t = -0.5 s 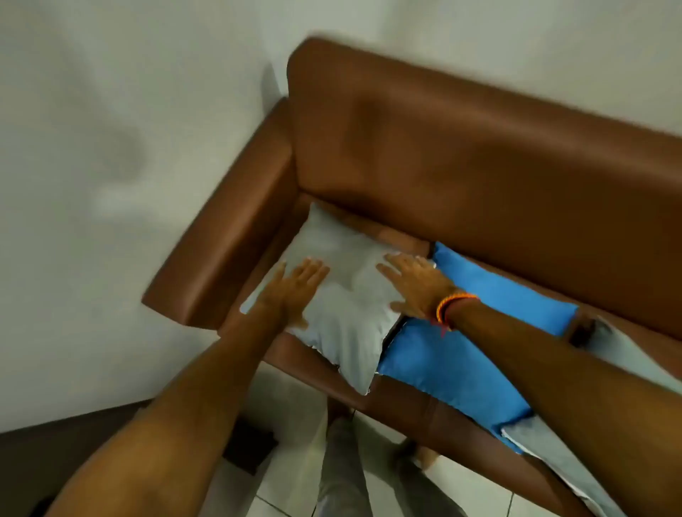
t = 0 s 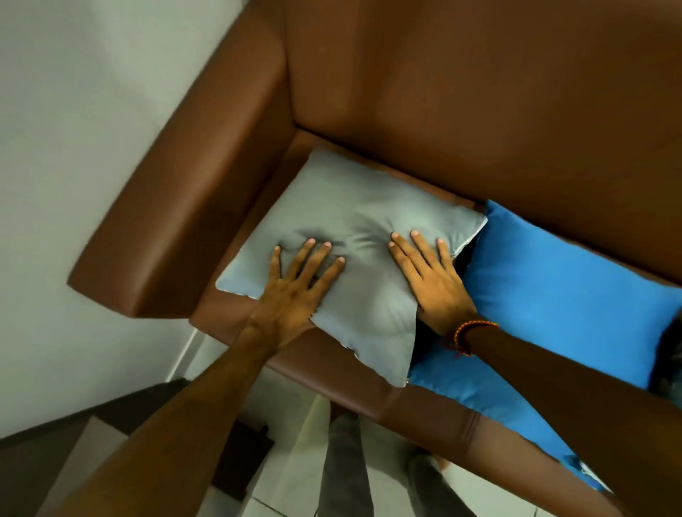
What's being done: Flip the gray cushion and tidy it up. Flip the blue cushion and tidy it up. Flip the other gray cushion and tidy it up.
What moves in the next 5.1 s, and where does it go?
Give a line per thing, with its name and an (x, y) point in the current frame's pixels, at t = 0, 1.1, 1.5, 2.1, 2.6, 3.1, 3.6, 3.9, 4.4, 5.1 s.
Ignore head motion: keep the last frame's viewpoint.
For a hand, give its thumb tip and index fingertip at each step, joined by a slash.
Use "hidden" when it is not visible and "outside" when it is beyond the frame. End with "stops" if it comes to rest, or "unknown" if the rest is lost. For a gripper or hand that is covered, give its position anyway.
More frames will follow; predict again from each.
gray cushion with cream floral front: (346, 256) (381, 83) (376, 96) stops
blue cushion with fan-patterned front: (559, 320) (559, 320) (559, 331) outside outside outside outside stops
left hand: (323, 314)/(337, 257) (424, 159)/(432, 128) (462, 398)/(469, 320) outside outside outside/(676, 103) (616, 454)/outside outside outside outside
right hand: (417, 283)/(396, 243) (473, 153)/(505, 99) (530, 427)/(538, 369) outside outside outside outside outside outside outside

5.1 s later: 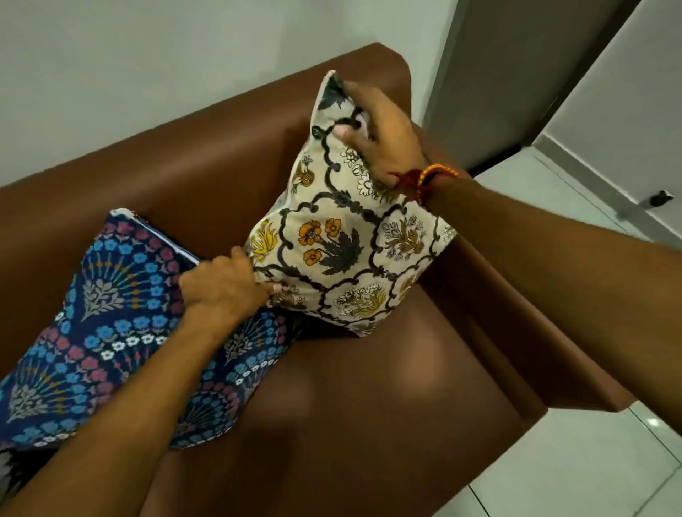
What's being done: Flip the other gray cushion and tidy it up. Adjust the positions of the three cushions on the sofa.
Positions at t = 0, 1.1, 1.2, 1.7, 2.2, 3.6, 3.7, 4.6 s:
gray cushion with cream floral front: (13, 469) (13, 469) (13, 469) (13, 469) (13, 469) (13, 469) (13, 469) outside
blue cushion with fan-patterned front: (128, 341) (130, 382) (115, 405) outside (89, 369) (79, 360) stops
gray cushion with cream floral front: (343, 229) (336, 238) (332, 238) (320, 245) (320, 245) (344, 245) (344, 247) hidden
left hand: (282, 280)/(234, 259) (144, 336)/(87, 313) (134, 353)/(94, 328) outside outside/(8, 333) (317, 204)/(289, 168) (315, 221)/(299, 182) outside
right hand: (337, 129)/(346, 86) (251, 300)/(220, 267) (250, 301)/(221, 267) (231, 369)/(186, 303) (191, 347)/(186, 287) (348, 200)/(354, 150) (340, 199)/(358, 154) outside

